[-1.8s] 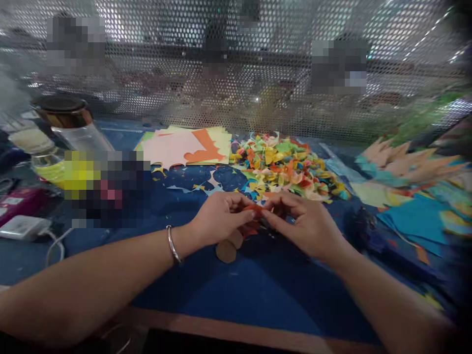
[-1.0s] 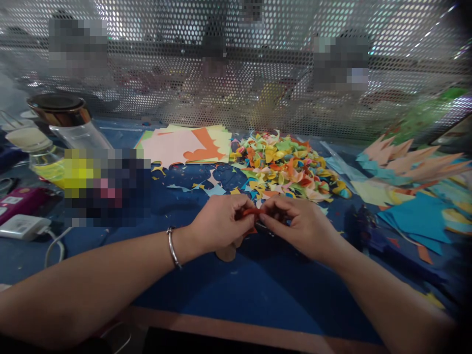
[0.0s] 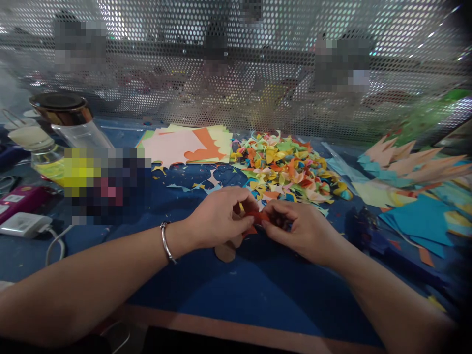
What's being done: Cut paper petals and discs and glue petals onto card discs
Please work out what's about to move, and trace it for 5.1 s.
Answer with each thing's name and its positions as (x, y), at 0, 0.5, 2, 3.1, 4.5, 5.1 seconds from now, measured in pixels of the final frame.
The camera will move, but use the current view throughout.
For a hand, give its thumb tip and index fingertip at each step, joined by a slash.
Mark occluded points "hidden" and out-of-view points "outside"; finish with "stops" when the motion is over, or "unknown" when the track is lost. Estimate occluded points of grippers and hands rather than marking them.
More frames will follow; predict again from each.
orange folded paper petal: (257, 217) (262, 222) (254, 204) (259, 210) (257, 217) (255, 214)
left hand: (251, 221)/(254, 217) (253, 226)/(258, 223) (257, 205)/(258, 204) (261, 210)/(264, 216) (264, 227)/(254, 232) (266, 223)/(258, 230)
right hand: (262, 225)/(268, 231) (266, 230)/(276, 235) (265, 211)/(264, 213) (262, 211)/(265, 218) (263, 214)/(268, 220) (259, 214)/(262, 223)

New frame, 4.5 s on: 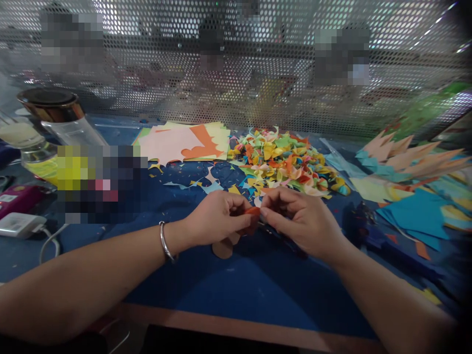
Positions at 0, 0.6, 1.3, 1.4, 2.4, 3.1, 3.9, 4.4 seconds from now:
orange folded paper petal: (254, 213) (252, 211) (255, 206) (255, 206) (258, 202) (257, 207) (256, 215) (254, 238)
left hand: (261, 224)/(251, 229) (263, 219)/(255, 227) (261, 202)/(249, 206) (260, 201)/(249, 205) (258, 206)/(254, 211) (263, 212)/(252, 220) (259, 222)/(252, 232) (242, 199)/(233, 206)
right hand: (259, 210)/(265, 216) (256, 211)/(259, 220) (260, 207)/(256, 209) (261, 206)/(255, 207) (260, 206)/(257, 206) (262, 207)/(260, 211) (259, 215)/(261, 219) (262, 232)/(265, 236)

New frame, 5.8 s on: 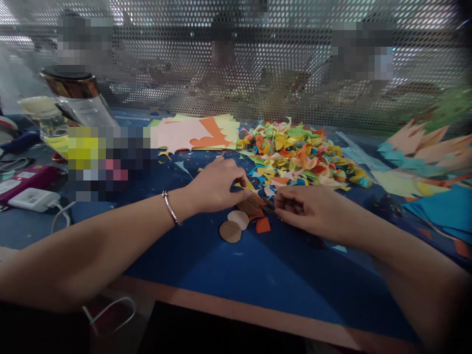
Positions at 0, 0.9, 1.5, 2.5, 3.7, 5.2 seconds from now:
pale pink paper disc: (238, 219) (238, 219) (238, 219) (238, 219) (239, 218) (264, 188)
dark scissors: (271, 207) (294, 211) (275, 200) (277, 176) (273, 199) hidden
brown card disc: (249, 206) (240, 195) hidden (224, 194) hidden hidden
left hand: (249, 194)/(242, 189) (233, 195)/(233, 188) (278, 190)/(262, 189) (192, 157)/(197, 153) (239, 218)/(239, 208) (280, 202)/(264, 192)
right hand: (277, 214)/(283, 216) (287, 204)/(299, 209) (278, 190)/(284, 200) (274, 180)/(275, 189) (270, 205)/(273, 200) (270, 195)/(271, 200)

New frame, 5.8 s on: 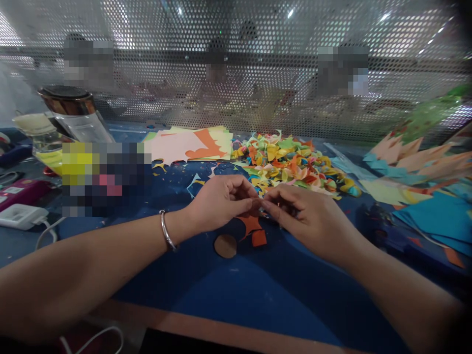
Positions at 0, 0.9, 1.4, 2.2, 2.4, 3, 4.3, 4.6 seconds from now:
left hand: (267, 206)/(254, 202) (255, 213)/(254, 203) (262, 217)/(264, 210) (261, 194)/(253, 196) (265, 195)/(263, 192) (270, 207)/(274, 200) (277, 217)/(270, 210) (276, 215)/(266, 216)
right hand: (263, 204)/(267, 215) (268, 211)/(273, 218) (269, 219)/(277, 224) (268, 206)/(262, 205) (266, 204)/(265, 205) (267, 203)/(270, 206) (267, 200)/(268, 204) (266, 202)/(265, 201)

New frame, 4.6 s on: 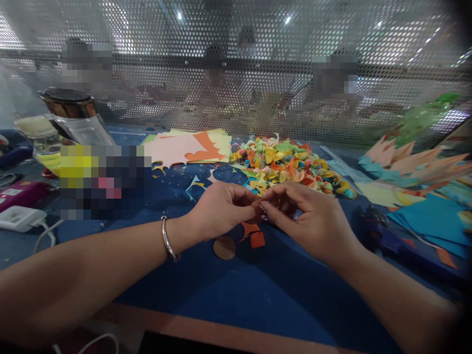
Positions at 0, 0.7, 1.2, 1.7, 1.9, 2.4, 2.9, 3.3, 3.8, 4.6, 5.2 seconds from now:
orange folded paper petal: (257, 240) (257, 240) (257, 240) (257, 240) (257, 240) (257, 240) (257, 240) (268, 249) (249, 202) (257, 202) (255, 200)
left hand: (273, 216)/(264, 218) (276, 215)/(264, 213) (276, 215)/(264, 216) (277, 227)/(264, 218) (278, 224)/(263, 220) (278, 224)/(259, 224) (259, 247)/(257, 235) (265, 258)/(268, 256) (244, 208)/(250, 210) (264, 206)/(251, 195) (255, 197)/(248, 192)
right hand: (264, 204)/(263, 203) (265, 205)/(261, 205) (263, 207)/(261, 210) (263, 207)/(263, 211) (265, 206)/(264, 211) (262, 207)/(262, 214) (267, 205)/(272, 209) (265, 206)/(271, 213) (267, 204)/(271, 210) (265, 206)/(264, 212) (263, 204)/(262, 204)

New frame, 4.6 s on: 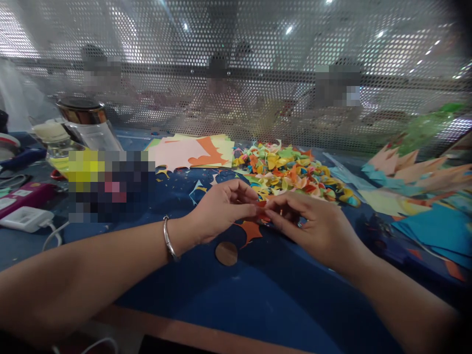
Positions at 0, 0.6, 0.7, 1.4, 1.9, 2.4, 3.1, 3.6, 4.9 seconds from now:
left hand: (267, 212)/(254, 201) (258, 203)/(251, 198) (258, 203)/(251, 199) (264, 207)/(259, 195) (268, 214)/(254, 190) (270, 212)/(250, 191) (260, 213)/(247, 197) (256, 215)/(261, 209) (254, 215)/(249, 211)

